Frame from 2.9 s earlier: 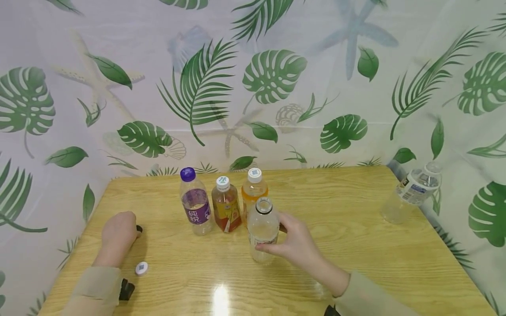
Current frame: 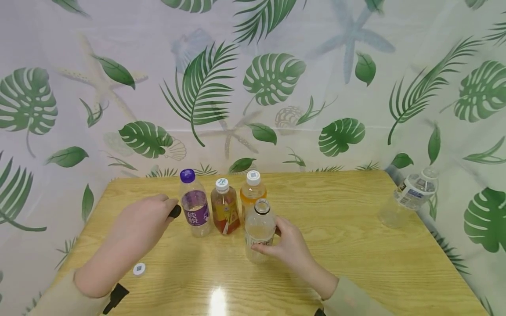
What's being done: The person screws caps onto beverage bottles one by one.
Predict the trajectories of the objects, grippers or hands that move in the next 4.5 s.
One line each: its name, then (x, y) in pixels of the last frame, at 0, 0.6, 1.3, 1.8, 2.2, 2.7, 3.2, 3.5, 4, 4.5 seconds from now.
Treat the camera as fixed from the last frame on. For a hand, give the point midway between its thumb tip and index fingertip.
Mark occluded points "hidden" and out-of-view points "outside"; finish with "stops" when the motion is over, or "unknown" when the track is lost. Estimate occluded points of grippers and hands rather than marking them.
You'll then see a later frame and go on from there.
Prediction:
black bottle cap: (175, 211) (213, 189) (246, 190) (261, 196) (263, 202) (264, 204) (263, 204) (261, 200) stops
left hand: (188, 213) (218, 187) (247, 187) (260, 192) (262, 196) (264, 199) (269, 199) (270, 199) (271, 201) (278, 201)

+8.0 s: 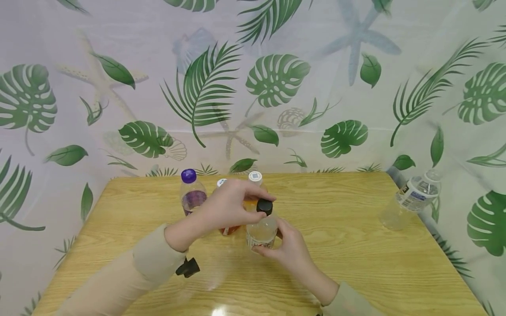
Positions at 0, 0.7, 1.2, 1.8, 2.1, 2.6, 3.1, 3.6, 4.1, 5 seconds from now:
left hand: (278, 203) (279, 203) (278, 206) (283, 207) (283, 208) (278, 215) (273, 219) (261, 226) (261, 227) (266, 228)

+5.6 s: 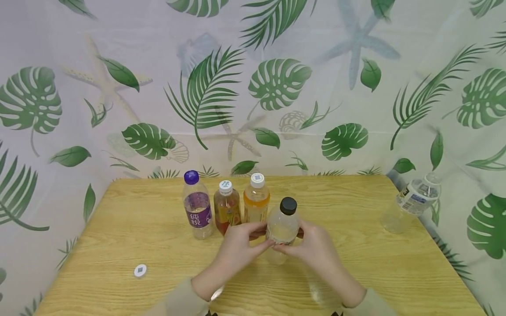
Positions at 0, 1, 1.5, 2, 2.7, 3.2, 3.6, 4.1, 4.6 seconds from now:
frosted bottle with white label and black neck ring: (281, 232) (287, 213) (285, 206) stops
black bottle cap: (289, 205) (293, 188) (292, 180) (290, 178) stops
left hand: (278, 225) (282, 217) (283, 217) (283, 217) (283, 218) (283, 219) (281, 221) (277, 223) (253, 219)
right hand: (284, 227) (291, 213) (289, 206) (288, 204) (286, 202) (285, 202) (287, 204) (299, 196) (317, 187)

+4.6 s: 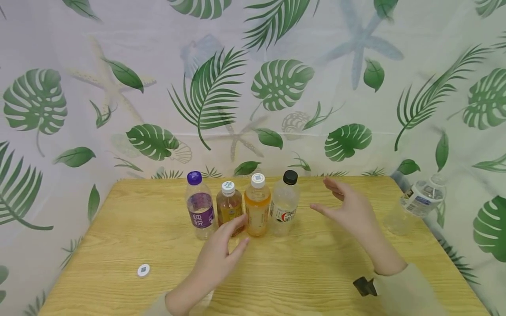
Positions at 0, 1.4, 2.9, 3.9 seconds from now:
left hand: (256, 220) (186, 210) (161, 253) (163, 260)
right hand: (319, 188) (423, 166) (437, 191) (413, 200)

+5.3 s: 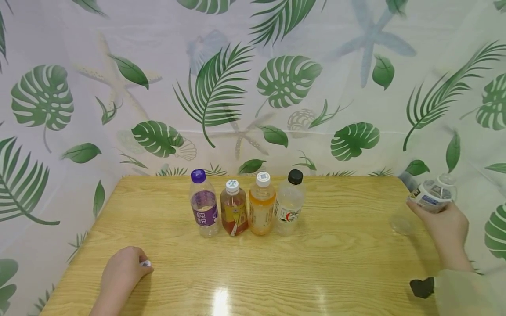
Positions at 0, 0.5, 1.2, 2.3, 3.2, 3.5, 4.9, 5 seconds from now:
clear water bottle with white and blue label: (425, 204) (424, 204) (418, 192) (371, 178) (323, 205) (309, 209) (270, 234) (269, 234)
right hand: (414, 200) (414, 200) (406, 191) (362, 178) (318, 199) (306, 206) (270, 226) (269, 226)

